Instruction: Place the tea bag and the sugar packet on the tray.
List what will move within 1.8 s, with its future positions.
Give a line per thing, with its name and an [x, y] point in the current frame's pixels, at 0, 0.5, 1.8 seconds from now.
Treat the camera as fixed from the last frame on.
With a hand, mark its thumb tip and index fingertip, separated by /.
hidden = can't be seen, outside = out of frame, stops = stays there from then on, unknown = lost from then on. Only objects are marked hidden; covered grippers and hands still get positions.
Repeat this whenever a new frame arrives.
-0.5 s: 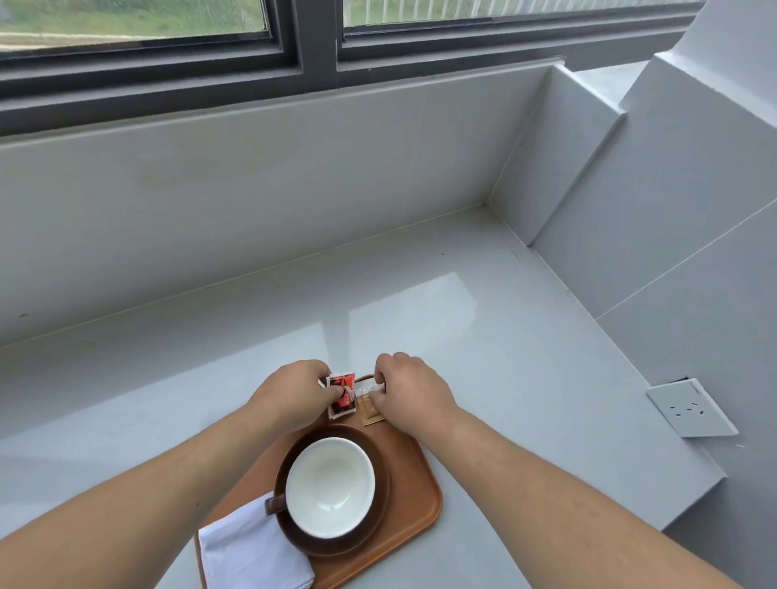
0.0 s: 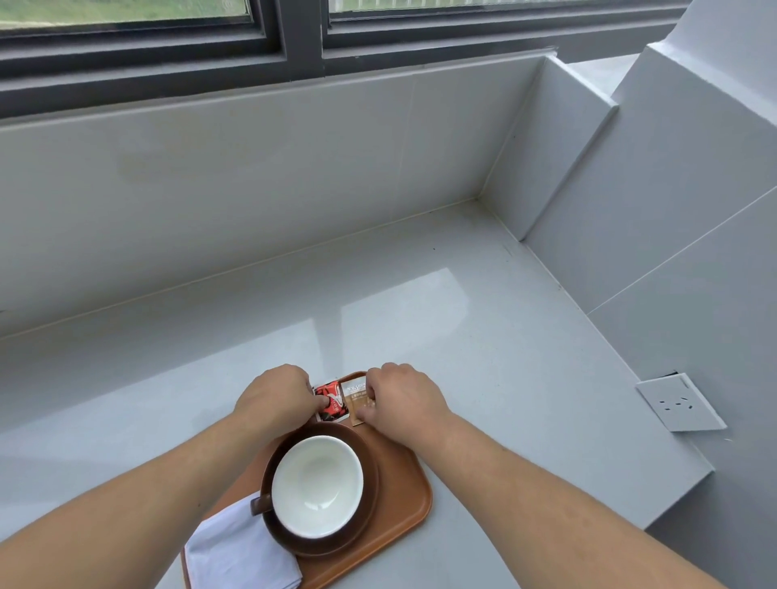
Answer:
left hand: [323, 395]/[302, 406] [335, 401]/[302, 412] [333, 383]/[302, 397]

